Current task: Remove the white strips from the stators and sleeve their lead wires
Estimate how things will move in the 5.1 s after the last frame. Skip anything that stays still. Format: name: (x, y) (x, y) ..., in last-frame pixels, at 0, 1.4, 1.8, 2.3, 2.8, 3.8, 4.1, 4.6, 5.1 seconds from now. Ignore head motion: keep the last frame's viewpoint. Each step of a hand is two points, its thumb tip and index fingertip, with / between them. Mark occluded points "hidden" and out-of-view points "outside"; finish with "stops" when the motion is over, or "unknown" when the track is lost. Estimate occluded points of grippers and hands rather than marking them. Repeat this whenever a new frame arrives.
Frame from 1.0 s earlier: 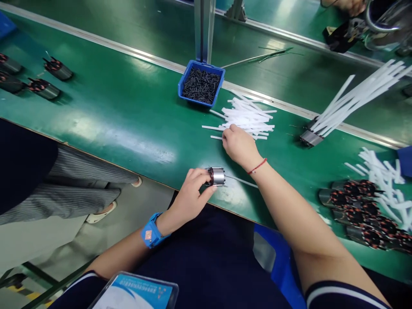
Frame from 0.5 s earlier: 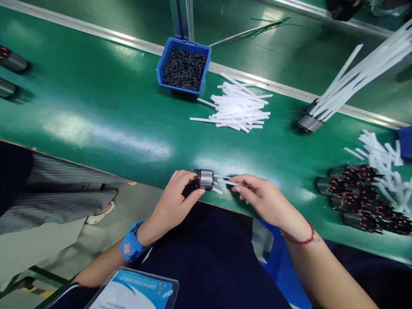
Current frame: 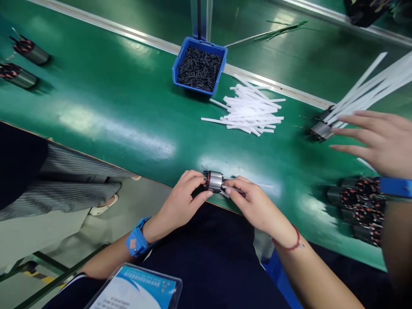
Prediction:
steel stator with copper windings: (214, 181) (215, 178) (216, 179) (218, 183) (205, 179) (207, 183) (207, 182) (208, 182) (202, 186)
white plastic strip: hidden (250, 182) (249, 180) (237, 178) (236, 172) (239, 171) (237, 170) (240, 180) (238, 182)
white plastic strip: (226, 190) (222, 191) (229, 191) (239, 198) hidden hidden hidden hidden (231, 203)
white plastic strip: hidden hidden hidden (209, 121) (215, 124) (223, 188) (223, 191) (217, 193) (219, 196)
left hand: (208, 190)/(209, 187) (210, 186)/(207, 182) (211, 188)/(212, 187) (215, 192)/(213, 191) (200, 187)/(201, 187) (196, 187)/(201, 189) (195, 190)/(201, 192) (205, 191)/(204, 186) (198, 196)/(199, 192)
right hand: (227, 189)/(219, 191) (222, 189)/(218, 189) (235, 194)/(221, 185) (241, 172)/(235, 165) (227, 128)/(222, 127) (212, 190)/(210, 190) (213, 192)/(215, 192) (221, 194)/(209, 190) (240, 136)/(242, 134)

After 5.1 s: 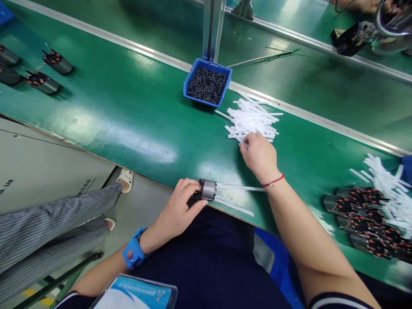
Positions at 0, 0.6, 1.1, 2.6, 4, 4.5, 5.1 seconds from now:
steel stator with copper windings: (207, 190) (217, 191) (216, 191) (219, 191) (233, 199) (236, 200) (278, 212)
white plastic strip: (241, 187) (241, 186) (255, 189) (250, 173) (273, 201) (281, 201) (366, 219)
white plastic strip: (234, 207) (242, 207) (243, 206) hidden (252, 216) (258, 217) (329, 245)
white plastic strip: (224, 199) (234, 199) hidden hidden hidden hidden hidden
white plastic strip: (245, 140) (249, 190) (245, 200) (233, 199) (249, 211) (256, 210) (318, 233)
left hand: (204, 199)/(204, 195) (211, 196)/(212, 190) (211, 197)/(214, 188) (214, 202)/(213, 199) (226, 207)/(226, 207) (232, 207)/(232, 207) (286, 209)/(288, 212)
right hand: (243, 144)/(244, 143) (267, 194)/(258, 191) (259, 205)/(250, 202) (226, 201)/(222, 196) (260, 214)/(241, 208) (267, 217)/(256, 221) (277, 227)/(287, 206)

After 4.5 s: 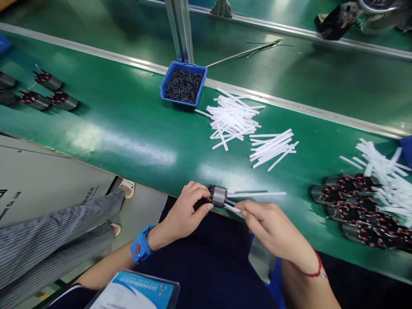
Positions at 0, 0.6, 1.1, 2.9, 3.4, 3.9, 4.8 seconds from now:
steel stator with copper windings: (218, 197) (253, 204) (326, 157) stops
steel stator with copper windings: (65, 101) (65, 101) (65, 101) (114, 112) (156, 143) (156, 143) (168, 149)
steel stator with copper windings: (7, 98) (7, 98) (7, 98) (7, 98) (7, 98) (12, 89) hidden
steel stator with copper windings: (6, 81) (6, 81) (6, 81) (6, 81) (6, 81) (13, 81) (138, 137)
white plastic strip: (257, 194) (332, 204) (392, 142) hidden hidden hidden hidden
white plastic strip: (236, 211) (301, 235) hidden hidden hidden hidden hidden
white plastic strip: (233, 204) (290, 223) hidden hidden hidden hidden hidden
left hand: (210, 202)/(210, 203) (256, 201)/(261, 203) (208, 185)/(212, 183) (119, 118)/(116, 104) (63, 75)/(62, 67) (24, 76)/(16, 84) (167, 162)/(168, 153)
right hand: (243, 210)/(233, 215) (252, 220)/(260, 197) (328, 160)/(346, 159) unknown

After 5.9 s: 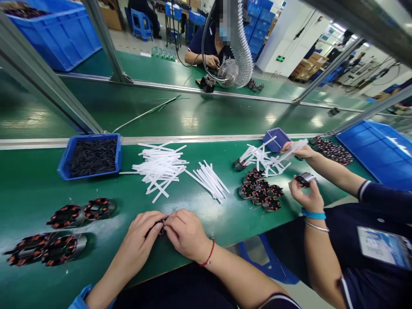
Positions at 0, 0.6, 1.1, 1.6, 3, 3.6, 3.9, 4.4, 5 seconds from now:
steel stator with copper windings: (162, 227) (163, 226) (160, 228) (161, 227) (165, 234) (168, 237) (179, 224) (187, 220) (187, 220)
steel stator with copper windings: (100, 209) (100, 209) (100, 209) (100, 209) (100, 209) (100, 209) (100, 209) (100, 209) (125, 230)
left hand: (161, 225)/(166, 219) (168, 224)/(170, 229) (166, 223)/(166, 232) (166, 223)/(167, 231) unknown
right hand: (166, 228)/(163, 228) (177, 216)/(177, 214) (176, 215)/(176, 214) (174, 221)/(171, 220) (177, 237)/(170, 232) (182, 240)/(174, 240) (194, 203)/(185, 198) (101, 165)/(102, 165) (101, 161)/(99, 162)

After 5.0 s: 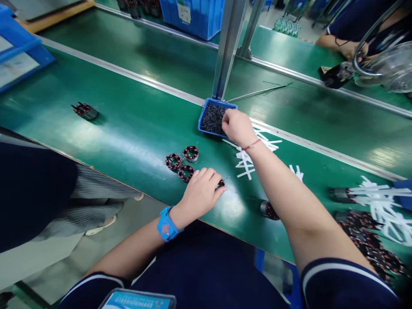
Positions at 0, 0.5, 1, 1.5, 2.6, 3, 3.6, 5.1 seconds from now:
steel stator with copper windings: (218, 183) (221, 188) (221, 189) (221, 188) (225, 202) (256, 208) stops
steel stator with copper windings: (186, 173) (186, 173) (186, 173) (186, 173) (186, 173) (186, 173) (194, 184) (209, 198)
small black sleeve: hidden (230, 184) (228, 185) hidden (234, 194) hidden hidden hidden
left hand: (226, 189)/(221, 184) (225, 187)/(228, 187) (225, 188)/(227, 187) (225, 190)/(226, 186) (231, 209)/(235, 197) (238, 215)/(244, 196) (193, 196)/(196, 190) (214, 194)/(212, 200)
right hand: (226, 123)/(222, 123) (235, 182)/(234, 180) (232, 184)/(230, 182) (230, 184)/(225, 183) (246, 205)/(234, 196) (241, 148)/(233, 140) (218, 118)/(215, 118) (222, 199)/(221, 198)

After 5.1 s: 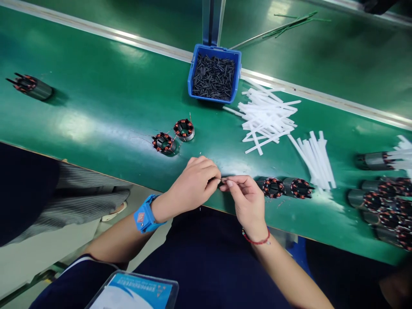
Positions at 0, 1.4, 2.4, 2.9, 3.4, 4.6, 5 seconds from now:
steel stator with copper windings: (184, 130) (184, 130) (184, 130) (184, 130) (190, 151) (198, 161) (199, 164)
steel stator with copper windings: (212, 182) (203, 176) (205, 187) (227, 180) stops
small black sleeve: (224, 180) (217, 169) (213, 178) hidden hidden hidden hidden
left hand: (218, 177)/(216, 185) (209, 188)/(206, 161) (207, 195)/(212, 176) (218, 182)/(219, 155) (196, 162)/(193, 155) (205, 158)/(209, 158) (201, 162)/(207, 157)
right hand: (229, 182)/(228, 180) (221, 173)/(216, 168) (223, 192)/(208, 181) (235, 109)/(226, 92) (212, 75)/(211, 78) (211, 152)/(214, 153) (210, 157)/(209, 157)

